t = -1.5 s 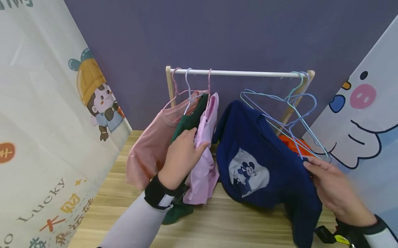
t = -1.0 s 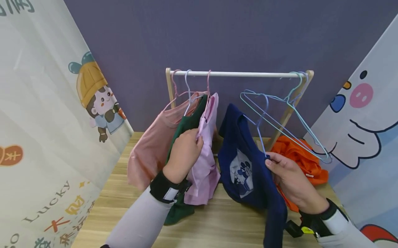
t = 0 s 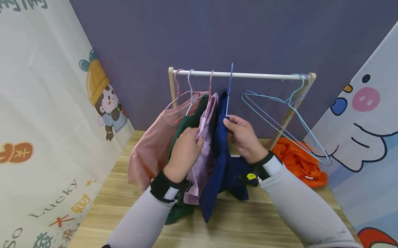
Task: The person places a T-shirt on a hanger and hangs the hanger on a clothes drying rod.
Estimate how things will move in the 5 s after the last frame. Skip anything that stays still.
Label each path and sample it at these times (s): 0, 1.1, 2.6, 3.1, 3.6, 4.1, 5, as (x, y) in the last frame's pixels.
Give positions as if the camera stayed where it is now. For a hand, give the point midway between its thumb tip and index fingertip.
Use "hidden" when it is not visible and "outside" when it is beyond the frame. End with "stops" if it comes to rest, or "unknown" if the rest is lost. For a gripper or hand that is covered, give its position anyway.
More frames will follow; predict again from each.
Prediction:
orange T-shirt: (301, 164) (301, 164) (289, 180) (293, 192) (287, 203) (261, 207) (240, 210)
right hand: (226, 119) (258, 147) (287, 168) (289, 184) (281, 203) (254, 212) (230, 203)

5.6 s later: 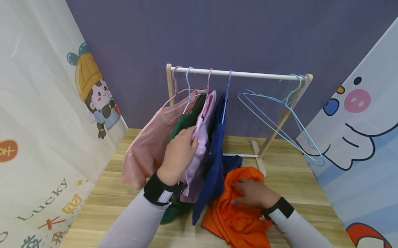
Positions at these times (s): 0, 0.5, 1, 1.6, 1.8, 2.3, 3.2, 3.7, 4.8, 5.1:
orange T-shirt: (238, 209) (242, 208) (242, 208) (242, 208) (242, 208) (242, 208) (242, 208) (242, 208) (248, 209) (247, 209)
mint green hanger: (283, 115) (283, 115) (283, 114) (283, 114) (285, 109) (286, 143) (268, 183) stops
left hand: (198, 132) (198, 134) (197, 134) (197, 134) (197, 134) (197, 134) (196, 135) (244, 197) (233, 216) (238, 205)
right hand: (234, 194) (291, 117) (303, 117) (303, 117) (306, 113) (308, 153) (283, 193) stops

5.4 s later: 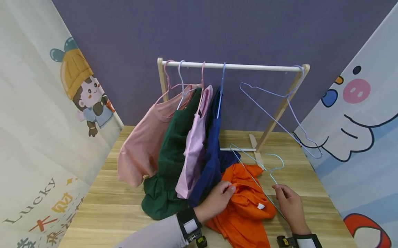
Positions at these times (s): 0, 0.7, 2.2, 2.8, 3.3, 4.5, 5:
orange T-shirt: (243, 205) (237, 205) (215, 198) (214, 199) (218, 207) (220, 202) (215, 199)
mint green hanger: (264, 178) (262, 177) (291, 177) (285, 194) (262, 197) (261, 190) (278, 193)
left hand: (235, 192) (233, 183) (202, 161) (205, 163) (219, 181) (213, 185) (194, 168)
right hand: (279, 188) (278, 187) (309, 187) (308, 202) (283, 204) (277, 199) (295, 202)

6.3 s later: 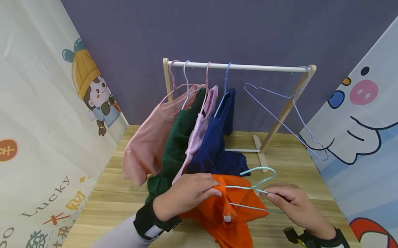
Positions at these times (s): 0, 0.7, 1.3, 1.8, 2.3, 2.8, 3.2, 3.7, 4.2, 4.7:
orange T-shirt: (227, 208) (222, 213) (219, 202) (217, 197) (217, 195) (219, 193) (224, 190) (229, 192) (229, 197) (230, 202)
mint green hanger: (251, 192) (228, 191) (219, 160) (216, 147) (215, 147) (213, 147) (210, 150) (214, 160) (222, 166) (225, 171)
left hand: (223, 193) (229, 192) (217, 163) (213, 148) (212, 147) (209, 148) (205, 154) (212, 165) (224, 171) (229, 173)
right hand: (269, 197) (242, 195) (276, 166) (239, 192) (233, 191) (250, 182) (273, 165) (285, 156) (264, 163) (247, 174)

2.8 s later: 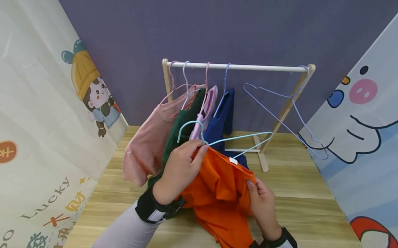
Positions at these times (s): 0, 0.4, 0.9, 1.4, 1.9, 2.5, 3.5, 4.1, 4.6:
orange T-shirt: (219, 193) (224, 190) (229, 192) (229, 197) (231, 202) (230, 197) (230, 198) (241, 193) (245, 194)
mint green hanger: (213, 147) (210, 150) (214, 160) (222, 166) (225, 171) (238, 164) (235, 165) (262, 155) (265, 158)
left hand: (209, 148) (204, 154) (212, 165) (224, 171) (229, 173) (215, 172) (201, 173) (193, 169) (191, 173)
right hand: (250, 181) (273, 165) (285, 156) (264, 163) (247, 174) (261, 168) (266, 173) (293, 166) (297, 172)

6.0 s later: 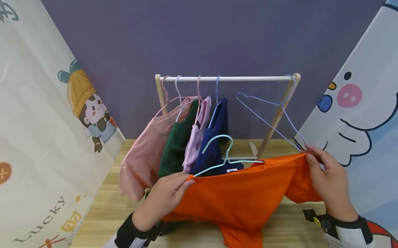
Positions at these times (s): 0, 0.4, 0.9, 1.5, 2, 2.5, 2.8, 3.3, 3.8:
orange T-shirt: (239, 198) (233, 203) (239, 206) (266, 193) (261, 185) (257, 178) (248, 169) (235, 153) (233, 160)
mint green hanger: (226, 163) (232, 166) (254, 170) (305, 152) (286, 140) (271, 131) (262, 119) (244, 91) (237, 101)
left hand: (195, 185) (200, 187) (203, 188) (197, 174) (194, 147) stops
right hand: (308, 152) (278, 175) (288, 183) (347, 171) unknown

